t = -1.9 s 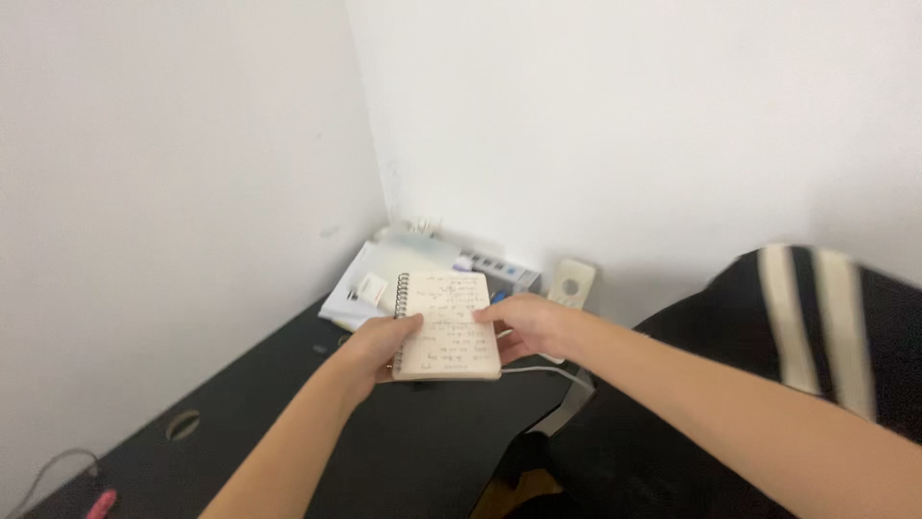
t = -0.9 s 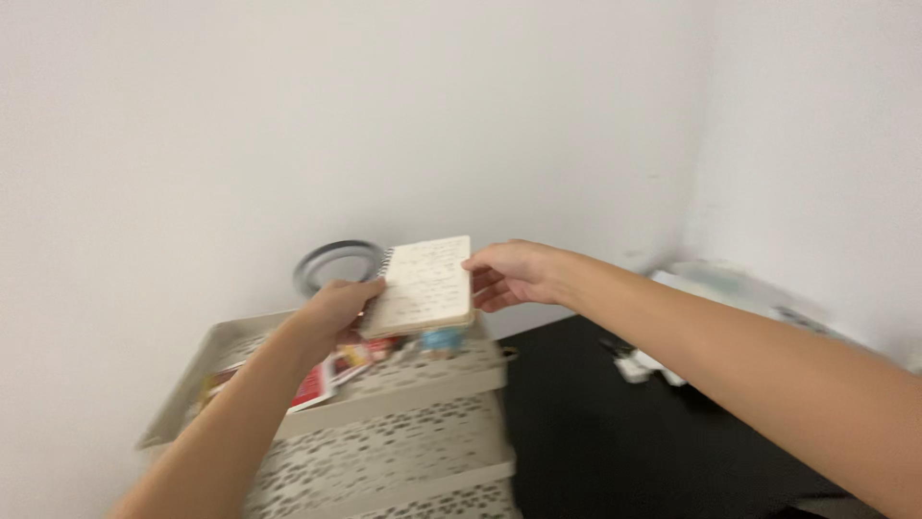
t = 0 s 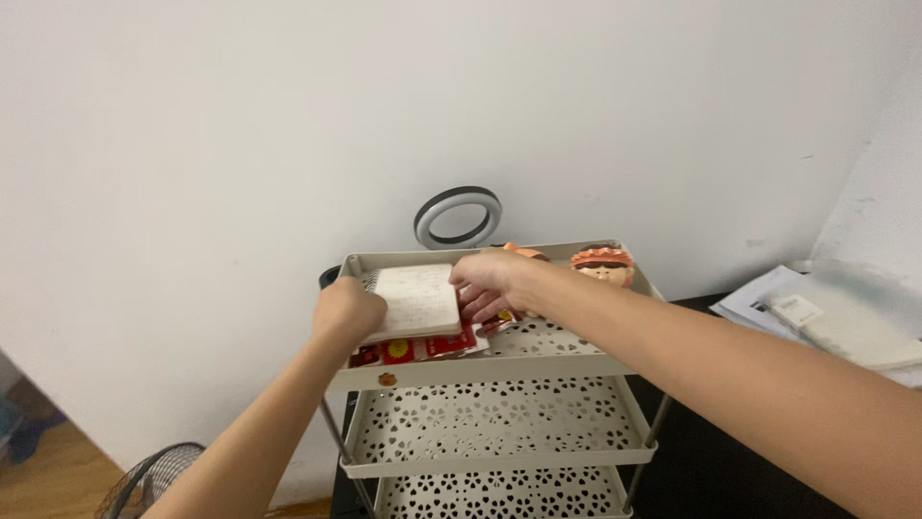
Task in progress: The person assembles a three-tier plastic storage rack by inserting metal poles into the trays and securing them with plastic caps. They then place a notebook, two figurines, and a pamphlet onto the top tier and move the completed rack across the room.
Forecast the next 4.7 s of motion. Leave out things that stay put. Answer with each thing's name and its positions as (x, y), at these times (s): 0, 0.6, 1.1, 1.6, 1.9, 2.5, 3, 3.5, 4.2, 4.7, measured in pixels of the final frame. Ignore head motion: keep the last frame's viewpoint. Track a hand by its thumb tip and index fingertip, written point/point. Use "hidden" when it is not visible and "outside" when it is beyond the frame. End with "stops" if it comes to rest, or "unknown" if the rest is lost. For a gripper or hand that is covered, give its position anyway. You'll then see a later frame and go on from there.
three-tier plastic storage rack: (493, 392) (493, 392) (493, 392) (493, 392) (493, 392) (493, 392) (493, 392) (484, 374) (477, 388) (485, 388)
left hand: (371, 306)/(364, 308) (684, 308)/(675, 278) outside outside (821, 338)/(799, 298) (544, 292)/(525, 268) (313, 345)/(325, 355) (378, 363)/(371, 364) (350, 290)/(347, 314) (357, 291)/(347, 317)
right hand: (456, 277)/(465, 283) (756, 345)/(737, 299) outside outside outside (712, 296)/(703, 268) (676, 304)/(666, 323) (615, 344)/(606, 345) (622, 246)/(606, 280) (628, 236)/(618, 282)

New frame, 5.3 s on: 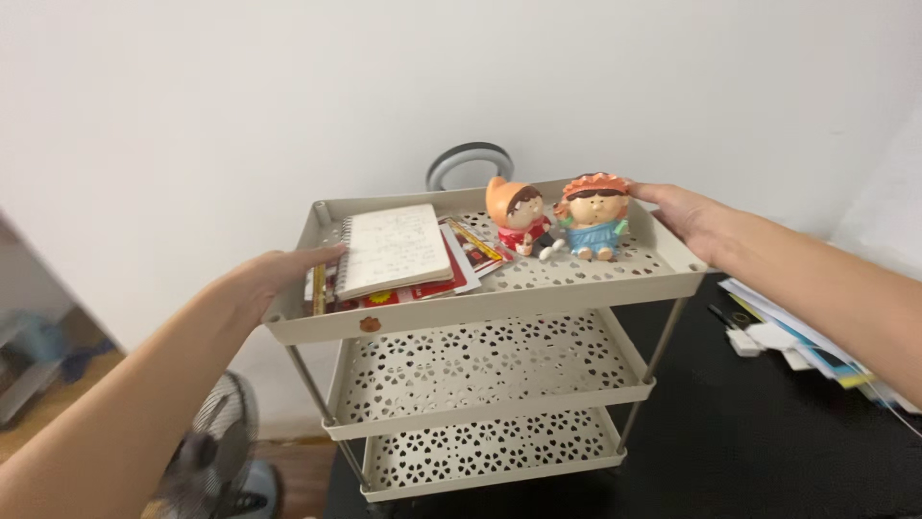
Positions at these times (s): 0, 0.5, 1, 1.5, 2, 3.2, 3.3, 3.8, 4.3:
spiral notebook with handwriting: (393, 249) (332, 250) (135, 307) outside outside hidden hidden hidden hidden
three-tier plastic storage rack: (487, 332) (447, 332) (308, 384) outside outside hidden hidden hidden hidden
left hand: (341, 246)/(335, 281) (274, 254)/(268, 293) (42, 324)/(55, 357) outside unknown
right hand: (624, 181)/(619, 230) (562, 158)/(566, 205) (410, 166)/(424, 215) (218, 198)/(262, 242) outside outside outside outside outside

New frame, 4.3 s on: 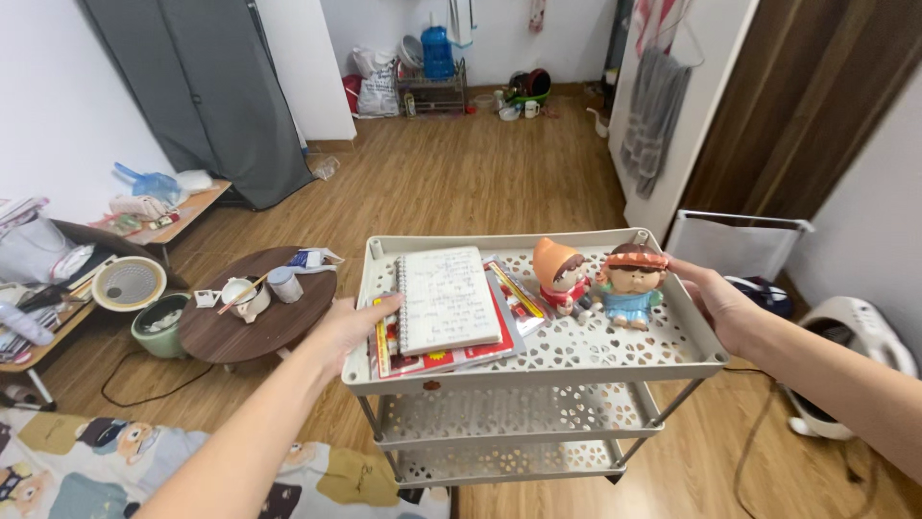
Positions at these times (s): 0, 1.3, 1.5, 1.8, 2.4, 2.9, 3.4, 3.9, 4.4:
spiral notebook with handwriting: (448, 300) (425, 254) (428, 258) (432, 262) (429, 263) (445, 326) stops
three-tier plastic storage rack: (523, 360) (443, 253) (445, 257) (447, 261) (444, 260) (469, 328) stops
left hand: (399, 301)/(402, 308) (401, 286)/(399, 288) (403, 289)/(399, 292) (406, 289)/(401, 291) (400, 290)/(394, 291) (413, 306)/(400, 293) (465, 308)/(456, 285) (467, 283)/(460, 256) (456, 291)/(450, 260)
right hand: (666, 254)/(647, 293) (532, 257)/(526, 272) (528, 260)/(523, 274) (524, 262)/(525, 277) (519, 261)/(517, 276) (532, 288)/(543, 284) (568, 323)/(575, 291) (554, 302)/(561, 262) (549, 305)/(553, 261)

